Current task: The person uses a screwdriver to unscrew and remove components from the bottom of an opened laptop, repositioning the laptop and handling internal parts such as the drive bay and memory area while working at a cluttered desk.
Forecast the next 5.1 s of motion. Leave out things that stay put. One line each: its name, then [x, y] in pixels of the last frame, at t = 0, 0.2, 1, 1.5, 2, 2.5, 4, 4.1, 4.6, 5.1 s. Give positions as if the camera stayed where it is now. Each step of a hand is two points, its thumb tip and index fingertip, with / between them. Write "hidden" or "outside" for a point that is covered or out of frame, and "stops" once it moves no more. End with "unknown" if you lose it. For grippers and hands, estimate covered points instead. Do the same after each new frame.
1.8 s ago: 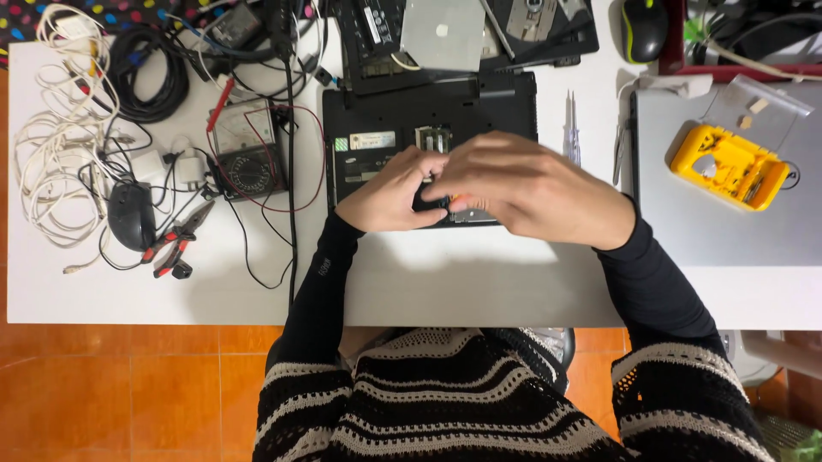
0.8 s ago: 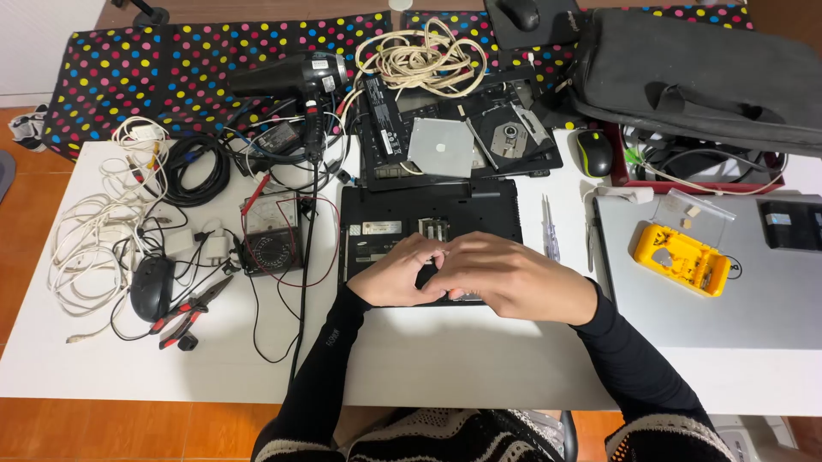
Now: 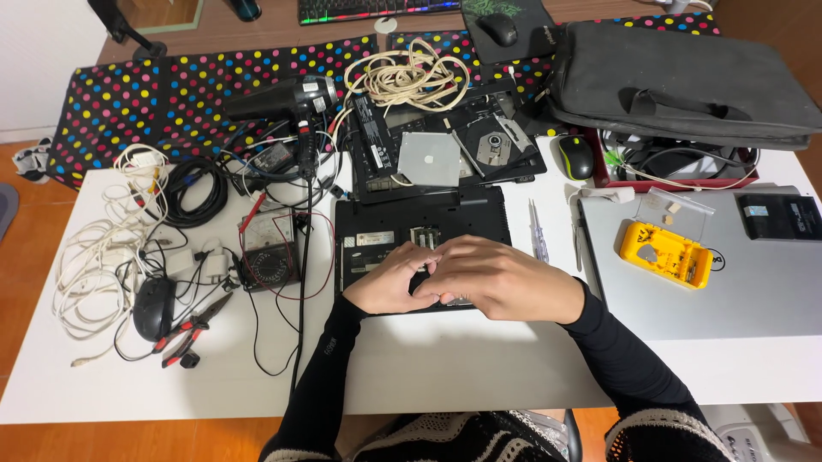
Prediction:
yellow and red handled screwdriver: hidden hidden hidden [457, 293] [591, 222] hidden [771, 359] [772, 360] [799, 366] [794, 368]
left hand: [434, 301]/[441, 263] [436, 301]/[444, 260] [436, 305]/[443, 268] [435, 310]/[441, 274] [435, 311]/[441, 284] [434, 305]/[440, 288] [439, 301]/[436, 274] [444, 308]/[436, 272] [454, 320]/[435, 290] [447, 325]/[428, 292]
right hand: [447, 301]/[423, 292] [450, 299]/[424, 290] [460, 300]/[427, 294] [462, 304]/[436, 286] [601, 221]/[608, 191] outside/[807, 310] [804, 384]/[803, 373] [805, 384]/[802, 370] outside outside

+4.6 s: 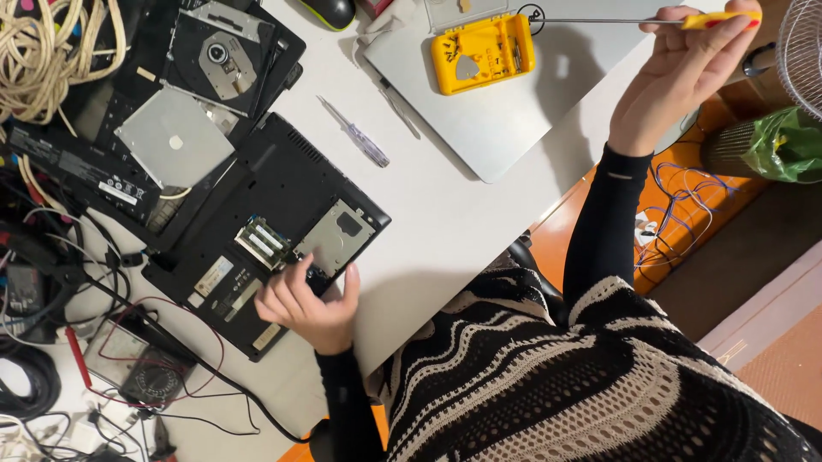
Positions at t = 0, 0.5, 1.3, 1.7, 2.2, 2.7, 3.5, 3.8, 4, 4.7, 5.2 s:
yellow and red handled screwdriver: [687, 22] [683, 26] [691, 39] [695, 54] [686, 58] [667, 73] [673, 76] [687, 68] [683, 67] [542, 51] [394, 87]
small black screw: hidden hidden hidden hidden hidden [523, 45] [530, 41] [529, 37] [525, 43] [363, 94] [294, 167]
left hand: [352, 260]/[310, 256] [352, 261]/[307, 258] [361, 260]/[303, 258] [359, 263]/[296, 260] [356, 266]/[293, 261] [359, 268]/[296, 262] [360, 264]/[297, 260] [360, 259]/[296, 256] [363, 255]/[297, 251] [337, 234]/[277, 224] [317, 207]/[269, 199]
right hand: [735, 34]/[724, 5] [726, 32]/outside [740, 56]/[747, 9] [740, 72]/[747, 28] [734, 74]/[730, 32] [714, 85]/[707, 60] [713, 104]/[711, 63] [729, 99]/[732, 51] [719, 100]/[720, 58] [596, 64]/outside [429, 75]/[404, 55]

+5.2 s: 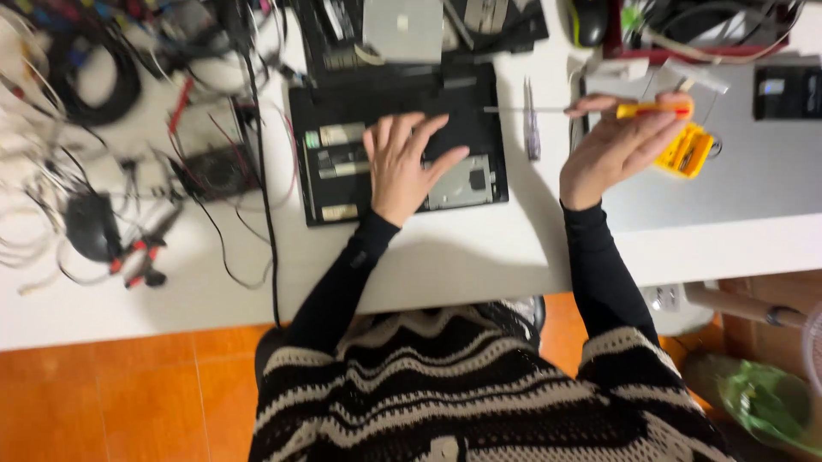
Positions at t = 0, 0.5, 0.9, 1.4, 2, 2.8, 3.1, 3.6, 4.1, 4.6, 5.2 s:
yellow and red handled screwdriver: [623, 112] [586, 113] [582, 118] [573, 129] [527, 99] [605, 84] [593, 92] [568, 102] [555, 94] [527, 91] [531, 114]
small black screw: [487, 109] [447, 122] [448, 124] [456, 127] [487, 143] [509, 133] [505, 134] [498, 138] [495, 133] hidden hidden
left hand: [463, 151]/[439, 117] [459, 139]/[444, 118] [448, 131]/[443, 121] [447, 134]/[451, 124] [480, 156]/[476, 147] [472, 211]/[468, 133] stops
right hand: [662, 121]/[651, 98] [630, 117]/[613, 98] [624, 122]/[610, 106] [599, 132]/[611, 111] [525, 111]/[536, 84] [617, 75]/[654, 41] [598, 86]/[645, 51] [573, 100]/[613, 62] [544, 104]/[594, 61] [524, 103]/[518, 63] [530, 137]/[511, 98]

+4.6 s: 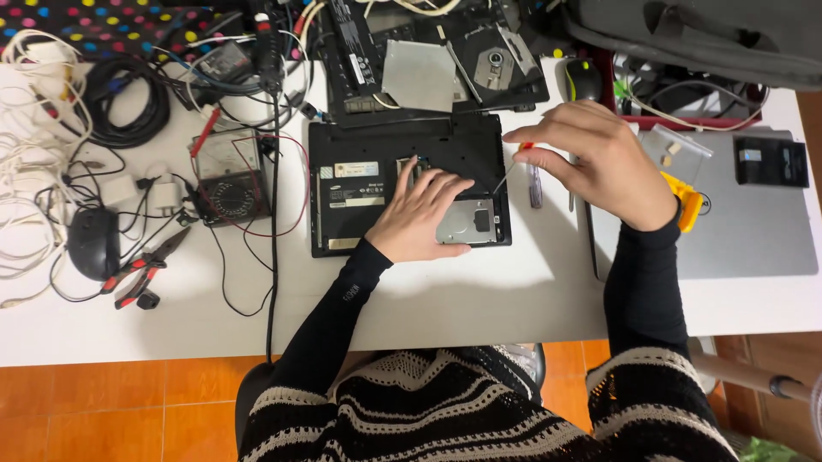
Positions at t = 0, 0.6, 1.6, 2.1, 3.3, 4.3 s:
yellow and red handled screwdriver: [521, 151] [526, 167] [531, 170] [531, 165] [534, 173] [510, 174]
left hand: [465, 251]/[466, 180] [464, 253]/[466, 184] [463, 254]/[464, 181] [462, 254]/[461, 184] [457, 260]/[458, 188] [456, 257]/[465, 215]
right hand: [519, 162]/[514, 129] [525, 186]/[511, 153] [534, 184]/[519, 160] [538, 175]/[522, 153] [553, 178]/[531, 160] [512, 179]/[502, 162]

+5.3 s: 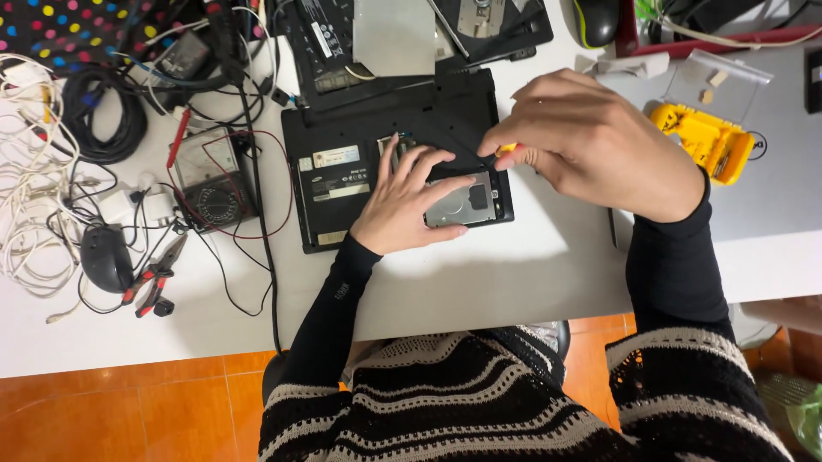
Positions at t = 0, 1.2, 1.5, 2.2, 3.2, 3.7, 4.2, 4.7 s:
yellow and red handled screwdriver: [505, 150] [511, 127] [520, 120] [508, 124] [514, 121] [615, 120] [659, 120] [662, 151]
left hand: [461, 232]/[470, 184] [458, 241]/[465, 190] [457, 240]/[465, 189] [452, 241]/[460, 193] [455, 240]/[462, 191] [463, 229]/[470, 180] [460, 214]/[464, 170] [458, 220]/[463, 168]
right hand: [505, 161]/[489, 145] [505, 144]/[505, 122] [502, 132]/[510, 108] [502, 135]/[501, 108] [512, 132]/[520, 119] [757, 164]/[751, 164] [787, 190]/[781, 190] [795, 208]/[786, 207]

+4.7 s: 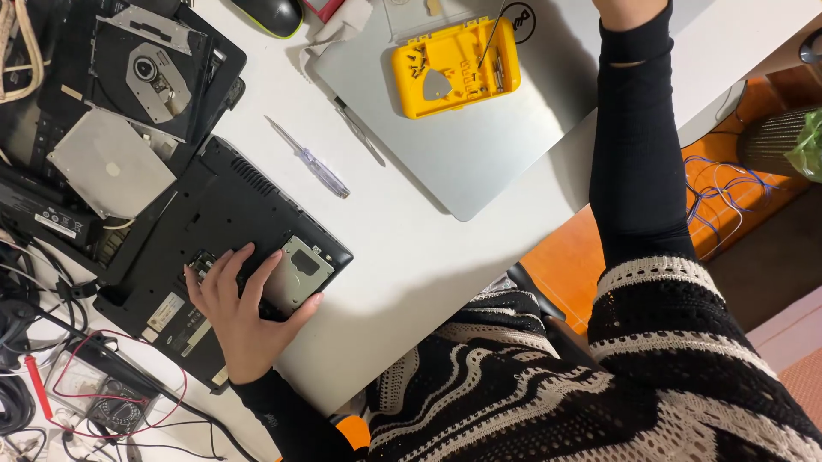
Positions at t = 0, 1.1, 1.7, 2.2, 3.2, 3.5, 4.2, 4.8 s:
yellow and red handled screwdriver: [493, 32] hidden [342, 104] [329, 164] [336, 166] [334, 167] [334, 207] [333, 219]
small black screw: hidden hidden [301, 238] [304, 259] [311, 262] [296, 282] [279, 294] [277, 296]
left hand: [319, 295]/[278, 257] [309, 297]/[269, 266] [291, 294]/[256, 284] [297, 302]/[264, 295] [300, 300]/[280, 293] [294, 296]/[284, 294] [282, 294]/[273, 299] [284, 293]/[275, 298]

